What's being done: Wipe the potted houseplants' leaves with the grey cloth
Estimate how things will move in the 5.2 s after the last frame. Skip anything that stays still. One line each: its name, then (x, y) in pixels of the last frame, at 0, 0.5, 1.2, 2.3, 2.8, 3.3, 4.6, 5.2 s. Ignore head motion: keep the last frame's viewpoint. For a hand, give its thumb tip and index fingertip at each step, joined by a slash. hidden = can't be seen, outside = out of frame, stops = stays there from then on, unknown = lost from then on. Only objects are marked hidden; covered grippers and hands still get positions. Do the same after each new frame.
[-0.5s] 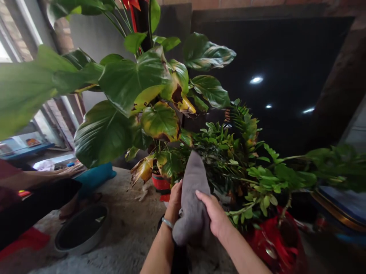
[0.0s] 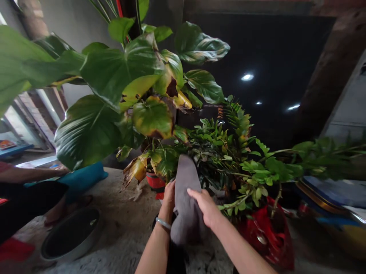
grey cloth: (186, 202) (203, 220) (216, 227) (187, 214) (188, 225) (193, 228) (201, 229) (215, 198)
right hand: (186, 190)/(187, 192) (205, 204)/(202, 207) (221, 212)/(219, 211) (190, 203)/(187, 200) (193, 218)/(189, 213) (199, 231)/(197, 222) (226, 182)/(223, 177) (232, 181)/(223, 179)

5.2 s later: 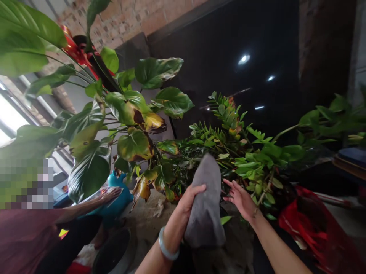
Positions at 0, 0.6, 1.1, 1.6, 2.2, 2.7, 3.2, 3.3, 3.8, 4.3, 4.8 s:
grey cloth: (206, 204) (206, 227) (200, 225) (196, 232) (168, 230) (185, 235) (197, 238) (204, 243) (199, 238) (204, 229) (201, 229)
left hand: (205, 189)/(205, 185) (209, 216)/(213, 204) (203, 213)/(205, 202) (193, 232)/(198, 219) (165, 216)/(165, 211) (181, 224)/(183, 218) (195, 232)/(198, 225) (193, 253)/(198, 236) (193, 245)/(200, 226) (205, 221)/(210, 211) (206, 225)/(207, 215)
right hand: (230, 181)/(222, 180) (233, 183)/(226, 186) (233, 186)/(225, 187) (232, 187)/(224, 188) (232, 187)/(225, 188) (232, 188)/(224, 188) (228, 191)/(222, 189) (230, 190)/(223, 189) stops

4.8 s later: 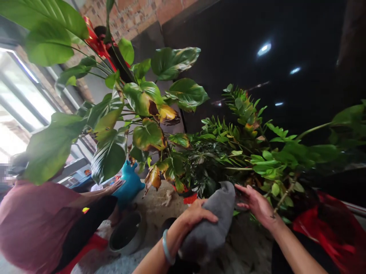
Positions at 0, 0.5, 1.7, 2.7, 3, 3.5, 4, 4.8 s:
grey cloth: (210, 221) (208, 215) (194, 231) (213, 230) (214, 179) (209, 175) (173, 174) (200, 219)
left hand: (216, 218)/(218, 208) (211, 217)/(210, 205) (196, 220)/(195, 214) (217, 223)/(219, 212) (213, 180)/(214, 174) (207, 175)/(209, 169) (167, 171)/(168, 169) (199, 209)/(200, 205)

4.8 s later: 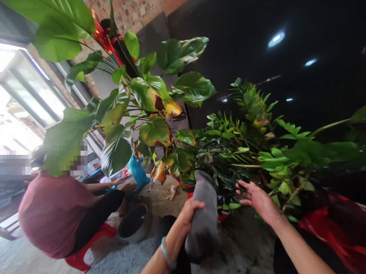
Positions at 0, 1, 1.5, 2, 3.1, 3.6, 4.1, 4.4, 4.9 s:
grey cloth: (204, 213) (220, 183) (218, 178) (183, 165) (204, 194) (215, 185) (217, 185) (216, 192) (215, 184)
left hand: (203, 203)/(204, 200) (216, 175)/(218, 174) (215, 171)/(217, 169) (176, 162)/(178, 162) (200, 196)/(200, 185) (212, 189)/(214, 177) (214, 182)/(218, 174) (220, 189)/(221, 185) (217, 188)/(215, 183)

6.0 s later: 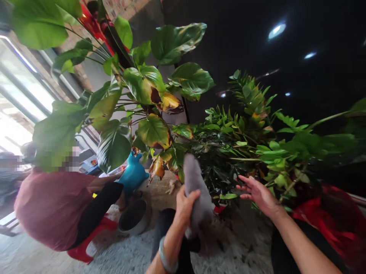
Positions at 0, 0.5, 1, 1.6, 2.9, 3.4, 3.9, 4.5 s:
grey cloth: (196, 194) (193, 180) (193, 176) (219, 170) (221, 200) (216, 194) (182, 170) (198, 188)
left hand: (201, 193)/(196, 190) (198, 181)/(194, 178) (195, 173)/(191, 171) (221, 179)/(218, 170) (218, 205)/(223, 199) (213, 197)/(219, 191) (186, 171)/(180, 169) (200, 185)/(195, 181)

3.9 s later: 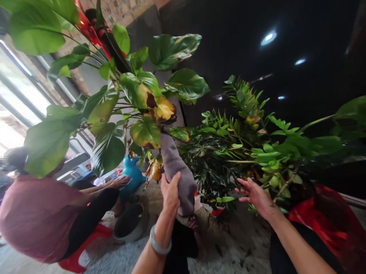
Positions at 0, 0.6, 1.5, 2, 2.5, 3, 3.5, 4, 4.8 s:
grey cloth: (179, 174) (195, 191) (185, 185) (198, 200) (212, 199) (216, 210) (211, 197) (206, 189) (184, 218)
left hand: (183, 174)/(177, 172) (197, 188)/(192, 184) (184, 177)/(178, 175) (200, 196)/(195, 190) (215, 197)/(213, 189) (220, 211)/(220, 204) (215, 198)/(216, 192) (209, 188)/(207, 182) (182, 200)/(184, 195)

